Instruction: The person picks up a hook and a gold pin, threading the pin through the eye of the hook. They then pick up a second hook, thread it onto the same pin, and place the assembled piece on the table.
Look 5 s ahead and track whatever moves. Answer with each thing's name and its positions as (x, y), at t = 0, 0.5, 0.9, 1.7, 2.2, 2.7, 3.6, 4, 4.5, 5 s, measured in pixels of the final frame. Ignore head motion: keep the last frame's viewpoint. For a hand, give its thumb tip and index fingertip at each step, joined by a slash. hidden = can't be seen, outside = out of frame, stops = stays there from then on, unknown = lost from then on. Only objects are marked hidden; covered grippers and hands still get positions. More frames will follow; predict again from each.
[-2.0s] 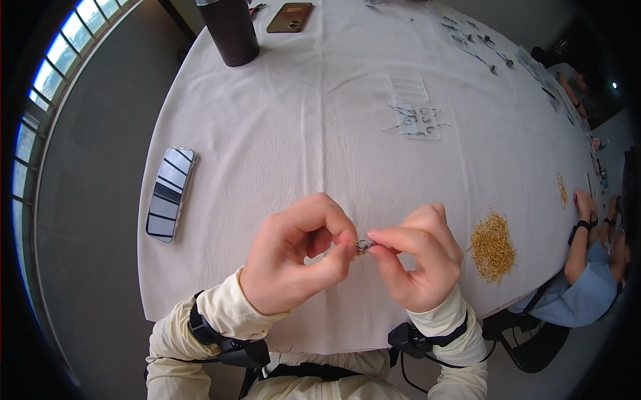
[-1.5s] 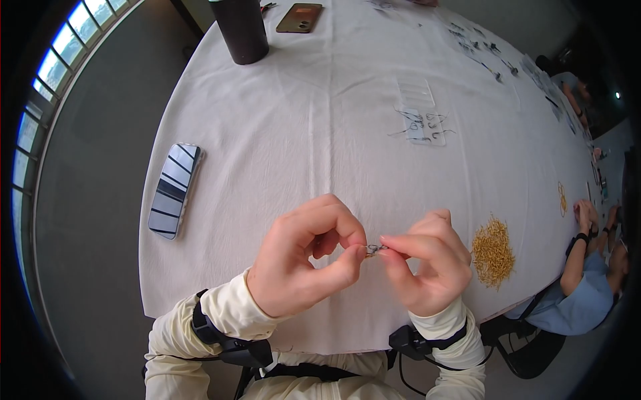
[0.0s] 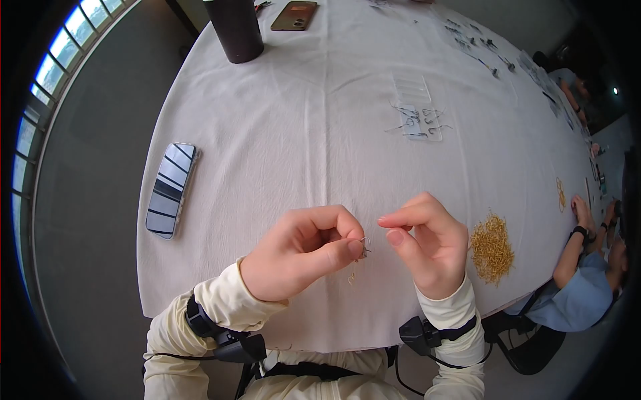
gold pin with dark fishing hooks: (361, 256) (365, 250) (370, 245) (371, 251) (380, 245) (370, 241) (363, 239) (373, 245) (358, 242) (363, 234)
left hand: (358, 249)/(357, 253) (360, 240)/(364, 245) (365, 240)/(367, 245) (368, 243)/(368, 250) (370, 262)/(369, 249) (356, 253)/(361, 230) (350, 246)/(361, 237) (348, 252)/(363, 242) (348, 247)/(358, 239) unknown
right hand: (389, 233)/(384, 222) (372, 251)/(370, 238) (379, 248)/(382, 238) (375, 256)/(378, 238) (382, 248)/(387, 240) (387, 245)/(391, 236) (379, 251)/(382, 228) (380, 249)/(387, 242) (384, 250)/(381, 236) (370, 253)/(375, 249)

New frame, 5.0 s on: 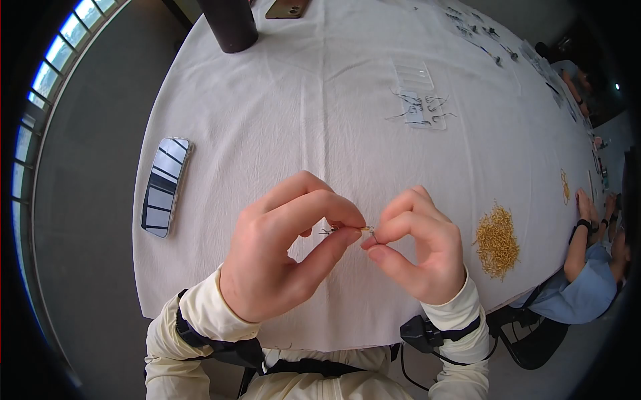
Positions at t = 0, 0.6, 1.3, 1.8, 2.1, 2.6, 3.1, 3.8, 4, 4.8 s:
gold pin with dark fishing hooks: (365, 230) (366, 232) (351, 220) (357, 224) (364, 244) (454, 318) (530, 369) (521, 353) (521, 350) (527, 349)
right hand: (372, 250)/(378, 246) (379, 255)/(390, 256) (377, 237)/(381, 225) (380, 233)/(376, 226) (383, 242)/(382, 233) (461, 300)/(454, 280) (556, 364)/(547, 357) (539, 354)/(531, 349) (542, 353)/(529, 348) (544, 343)/(533, 342)

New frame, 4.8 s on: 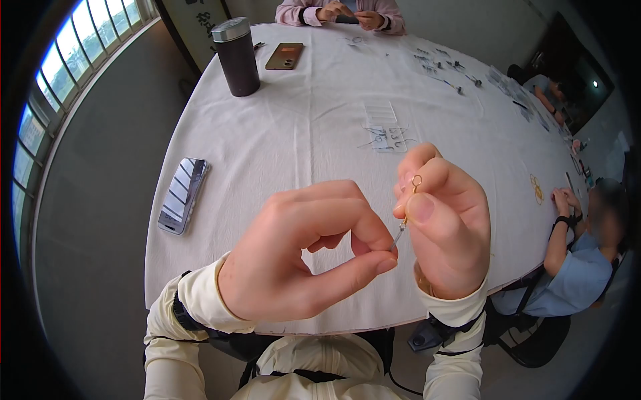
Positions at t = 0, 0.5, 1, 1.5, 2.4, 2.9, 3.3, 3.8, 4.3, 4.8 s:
gold pin with dark fishing hooks: (404, 222) (400, 234) (406, 234) (402, 230) (462, 198) hidden hidden hidden (509, 223) (509, 223)
left hand: (376, 266)/(370, 262) (370, 273)/(372, 269) (367, 268)/(371, 258) (375, 261)/(372, 250) (346, 165)/(354, 147) (330, 176)/(329, 170) (329, 177)/(329, 174) (326, 181)/(327, 176) (359, 208)/(360, 217) (351, 198)/(353, 204)
right hand: (405, 207)/(400, 211) (411, 227)/(409, 233) (415, 229)/(408, 226) (421, 217)/(403, 223) (475, 192)/(468, 192) (523, 223)/(523, 223) (483, 204)/(487, 203) (464, 200)/(467, 200) (364, 207)/(365, 201) (409, 146)/(407, 140)

